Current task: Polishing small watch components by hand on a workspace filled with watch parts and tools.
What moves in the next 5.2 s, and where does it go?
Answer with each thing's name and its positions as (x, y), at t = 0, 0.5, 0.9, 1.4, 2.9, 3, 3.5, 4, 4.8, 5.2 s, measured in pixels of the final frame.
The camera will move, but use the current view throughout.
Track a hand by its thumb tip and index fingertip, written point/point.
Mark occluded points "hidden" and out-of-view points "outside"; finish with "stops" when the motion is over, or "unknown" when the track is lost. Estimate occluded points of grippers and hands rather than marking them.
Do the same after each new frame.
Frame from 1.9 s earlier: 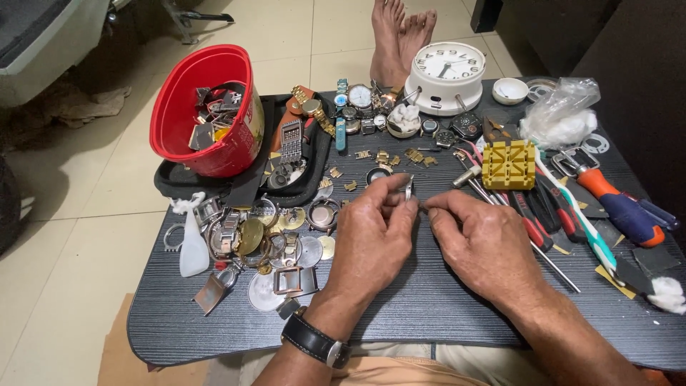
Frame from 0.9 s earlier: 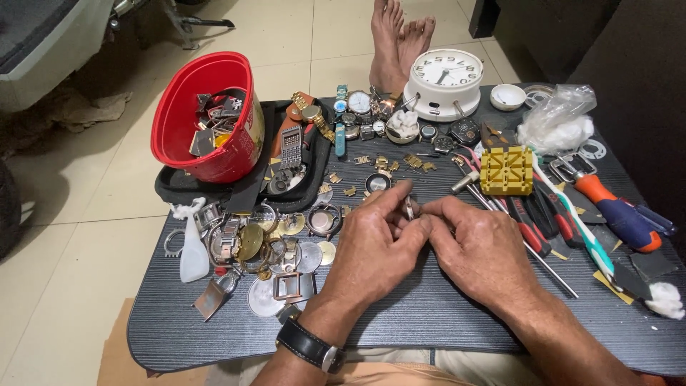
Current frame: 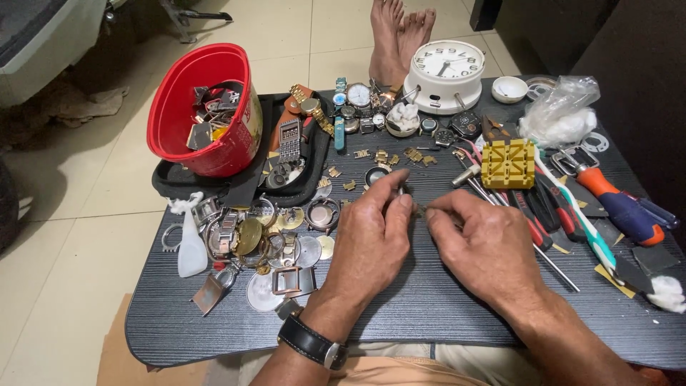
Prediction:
left hand: (401, 199)/(405, 172) (409, 210)/(404, 178) stops
right hand: (437, 217)/(432, 214) (436, 219)/(433, 217) (437, 217)/(435, 218) (438, 215)/(433, 214) (438, 211)/(439, 209) (438, 215)/(440, 214) (438, 213)/(433, 212) (438, 211)/(434, 210) (442, 211)/(441, 208) (443, 211)/(444, 205)

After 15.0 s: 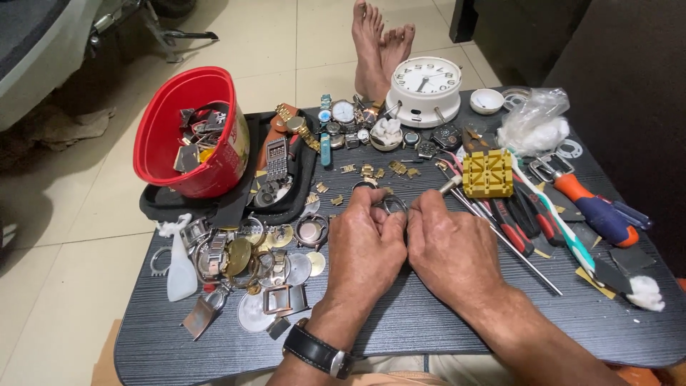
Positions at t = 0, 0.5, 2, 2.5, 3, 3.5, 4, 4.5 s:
left hand: (399, 219)/(385, 197) (397, 218)/(383, 196) (396, 219)/(385, 195) (395, 219)/(384, 194) (393, 218)/(384, 190) (395, 217)/(389, 190) (394, 218)/(394, 196) (396, 219)/(401, 196)
right hand: (418, 216)/(419, 217) (421, 220)/(419, 221) (420, 218)/(418, 217) (420, 217)/(417, 216) (422, 222)/(420, 222) (420, 225)/(419, 224) stops

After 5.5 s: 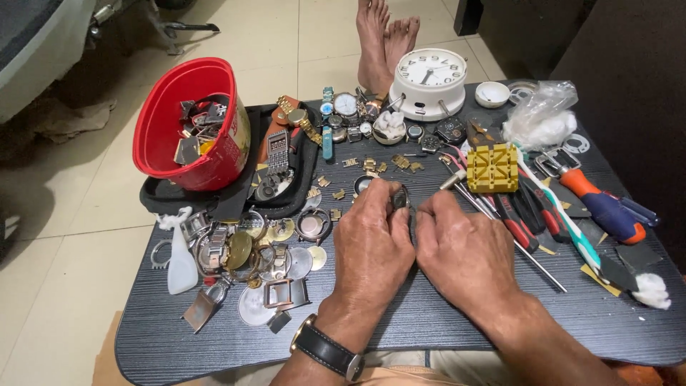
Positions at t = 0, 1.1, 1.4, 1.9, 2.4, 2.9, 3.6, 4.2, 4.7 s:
left hand: (399, 213)/(400, 190) (402, 214)/(396, 190) (403, 214)/(395, 191) (404, 214)/(392, 189) (403, 215)/(392, 189) (402, 215)/(391, 188) (402, 212)/(390, 187) (402, 213)/(392, 186) (389, 203)/(392, 184)

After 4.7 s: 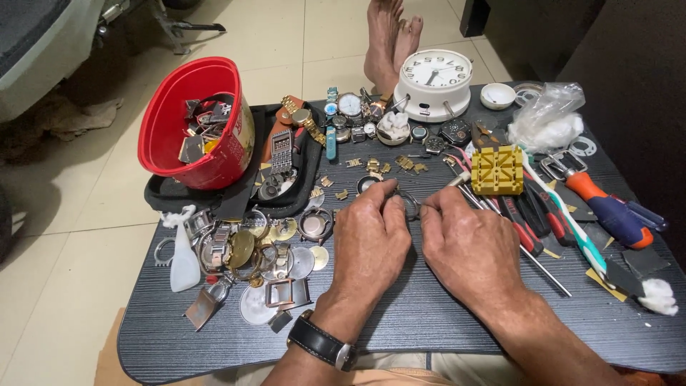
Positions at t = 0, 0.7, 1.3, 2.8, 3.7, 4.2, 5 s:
small silver watch case: (407, 205) (401, 201) (389, 191) (402, 195) stops
left hand: (390, 201)/(393, 182) (388, 200)/(396, 180) (392, 206)/(382, 174) (400, 207)/(401, 179) stops
right hand: (429, 213)/(431, 213) (433, 214)/(424, 208) (436, 212)/(430, 188) (435, 212)/(429, 211) (435, 210)/(425, 205) (430, 210)/(426, 207) (431, 215)/(426, 214)

